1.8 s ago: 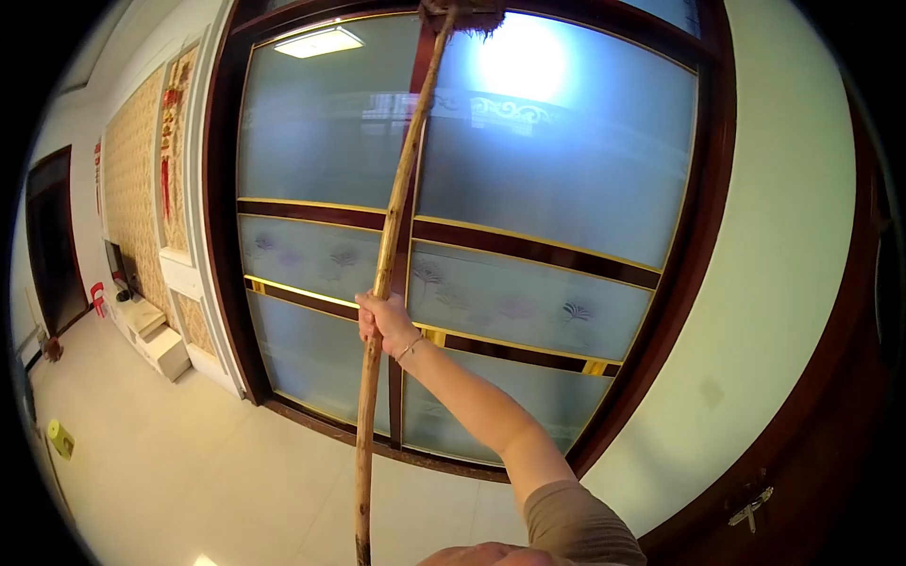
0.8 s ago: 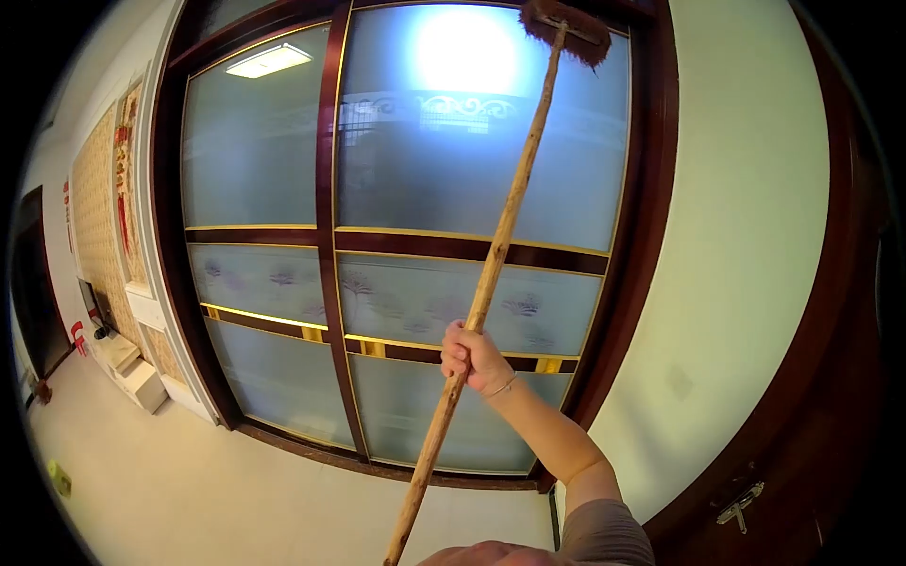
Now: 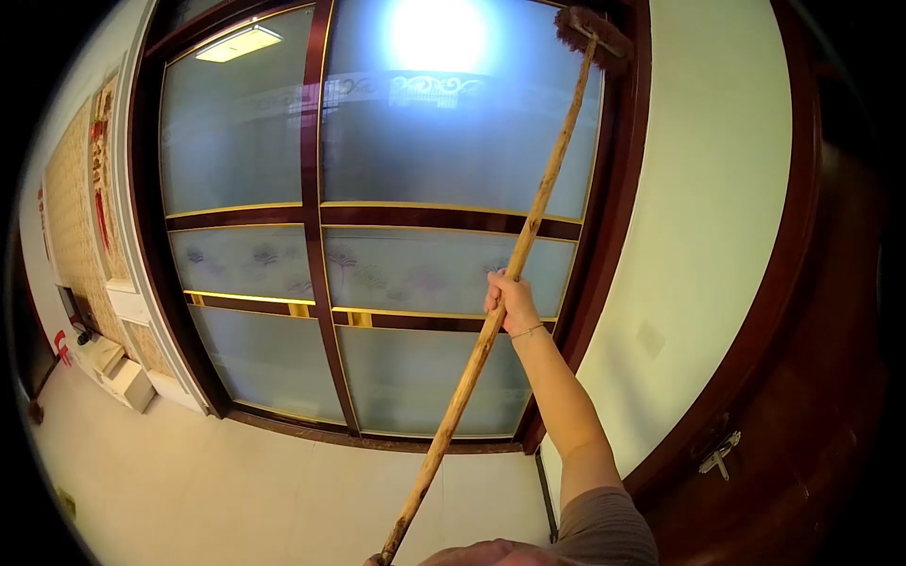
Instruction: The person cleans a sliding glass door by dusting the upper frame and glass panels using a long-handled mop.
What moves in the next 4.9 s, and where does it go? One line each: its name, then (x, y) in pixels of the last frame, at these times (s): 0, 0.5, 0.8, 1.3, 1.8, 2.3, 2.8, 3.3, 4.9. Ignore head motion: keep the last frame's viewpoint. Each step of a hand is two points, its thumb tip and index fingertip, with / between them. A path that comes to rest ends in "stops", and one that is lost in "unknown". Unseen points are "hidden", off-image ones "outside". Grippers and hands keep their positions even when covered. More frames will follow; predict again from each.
long wooden-handled mop with brown head: (524, 243) (496, 337) (485, 372) (486, 336) (486, 299) (447, 278) (387, 285) (296, 296) hidden
left hand: (344, 544)/(343, 544) outside outside unknown
right hand: (490, 277)/(500, 283) (446, 395)/(454, 400) (429, 439)/(435, 444) unknown

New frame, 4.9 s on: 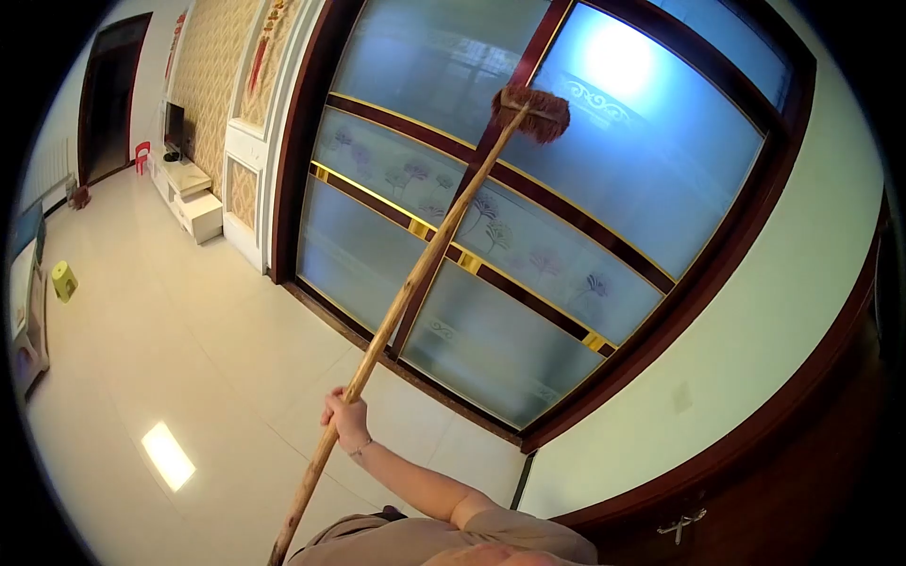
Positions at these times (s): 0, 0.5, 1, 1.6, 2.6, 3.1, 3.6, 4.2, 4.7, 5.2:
long wooden-handled mop with brown head: hidden hidden hidden (508, 209) (583, 319) (561, 317) (539, 316) (525, 305) stops

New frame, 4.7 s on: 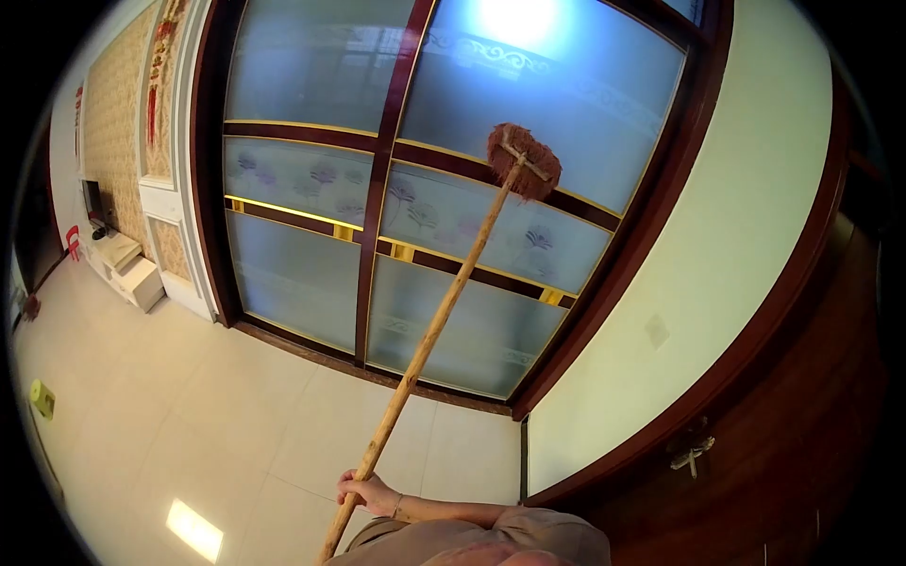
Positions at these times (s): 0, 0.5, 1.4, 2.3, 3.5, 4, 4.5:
long wooden-handled mop with brown head: (464, 284) (464, 281) (393, 189) hidden (472, 213) (411, 243) (357, 272)

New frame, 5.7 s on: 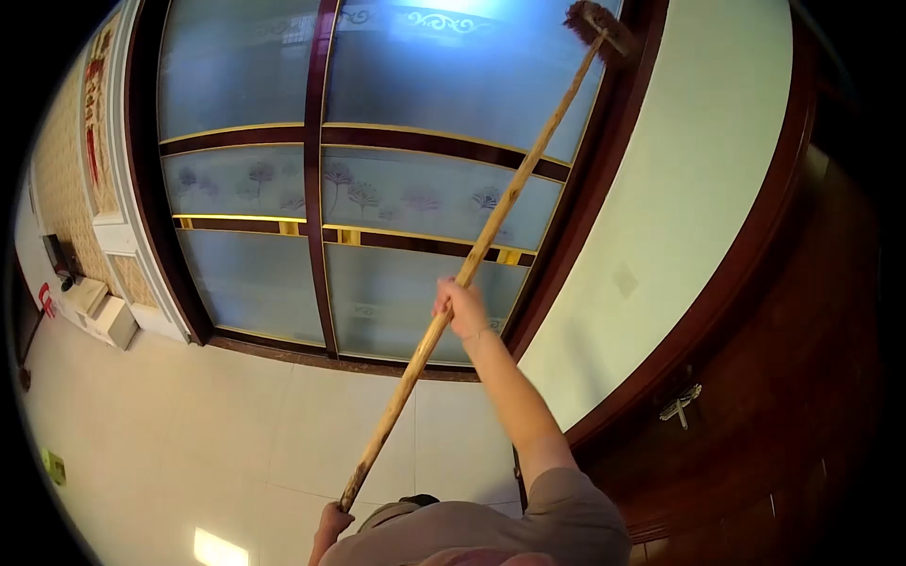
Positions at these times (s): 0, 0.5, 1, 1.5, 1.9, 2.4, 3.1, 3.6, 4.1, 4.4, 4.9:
long wooden-handled mop with brown head: (488, 233) (461, 341) (477, 300) (495, 253) (465, 336) (470, 343) (520, 176) (503, 215) (489, 249) (540, 144) (536, 105)
left hand: (351, 520)/(344, 515) outside unknown
right hand: (440, 282)/(446, 288) (398, 414)/(403, 414) unknown

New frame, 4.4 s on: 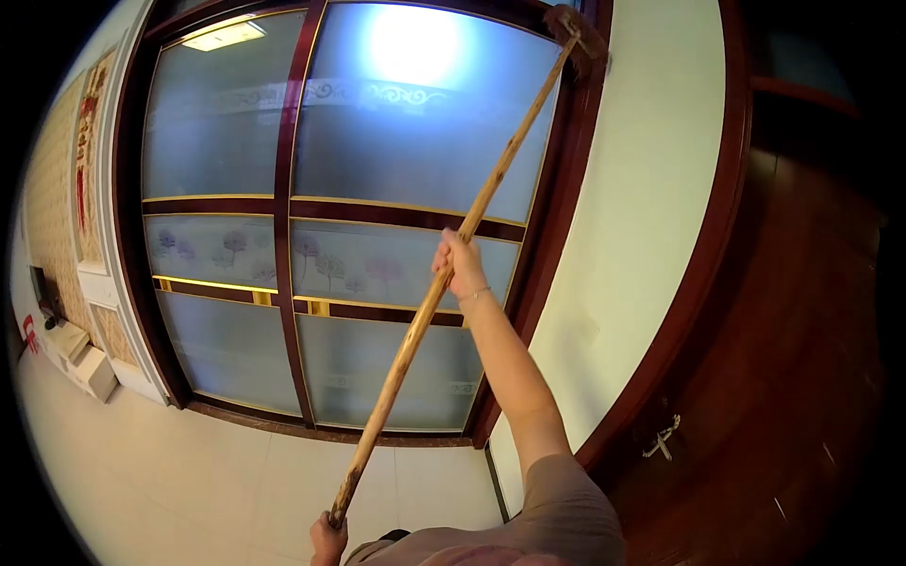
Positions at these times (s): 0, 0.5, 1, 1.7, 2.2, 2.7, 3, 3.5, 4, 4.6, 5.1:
long wooden-handled mop with brown head: (478, 208) (470, 172) (457, 216) (410, 384) (395, 488) (388, 509) (397, 467) hidden hidden (377, 277) (392, 331)
left hand: (342, 521)/(334, 522) (378, 407)/(366, 407) (330, 490)/(320, 494) outside unknown
right hand: (445, 232)/(451, 248) (444, 178)/(454, 180) (420, 240)/(433, 241) (361, 418)/(369, 421) (359, 506)/(363, 510) (365, 515)/(370, 519) (384, 477)/(387, 481) unknown

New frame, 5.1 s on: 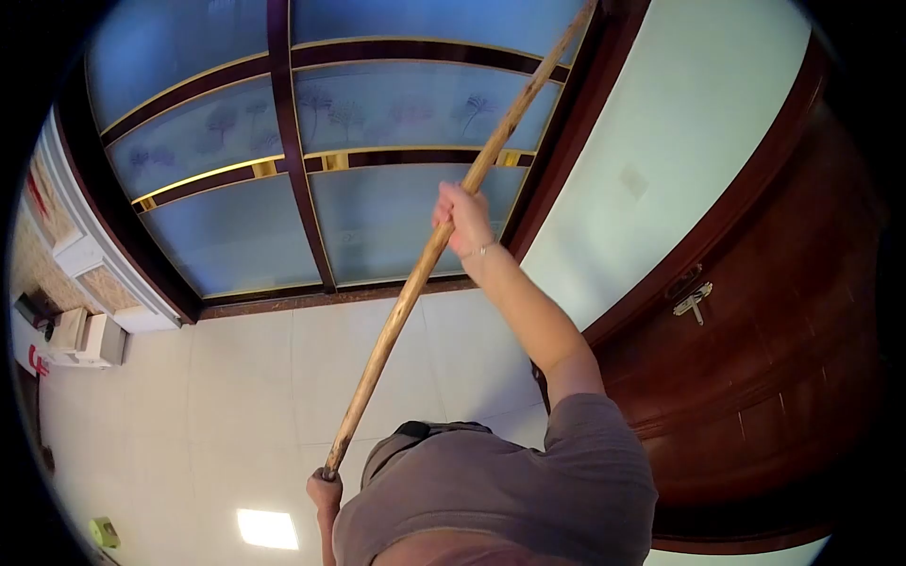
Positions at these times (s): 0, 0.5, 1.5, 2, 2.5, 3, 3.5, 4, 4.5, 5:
long wooden-handled mop with brown head: (474, 177) (436, 319) (439, 361) (440, 345) (417, 361) (407, 335) (265, 261) (134, 222) (60, 265) (56, 333)
left hand: (331, 473)/(328, 475) (298, 561)/outside outside (278, 539)/(279, 545) (262, 565)/outside (302, 555)/(303, 558) (330, 546)/(331, 553) (285, 514)/(285, 518) (227, 503)/(229, 509) (192, 542)/(195, 547)
right hand: (443, 184)/(453, 196) (401, 342)/(413, 349) (411, 381)/(416, 383) (418, 360)/(424, 362) (400, 362)/(408, 366) (383, 344)/(391, 349) (221, 368)/(226, 364) (106, 320)/(108, 306) (54, 317)/(56, 307) (53, 365)/(55, 360)

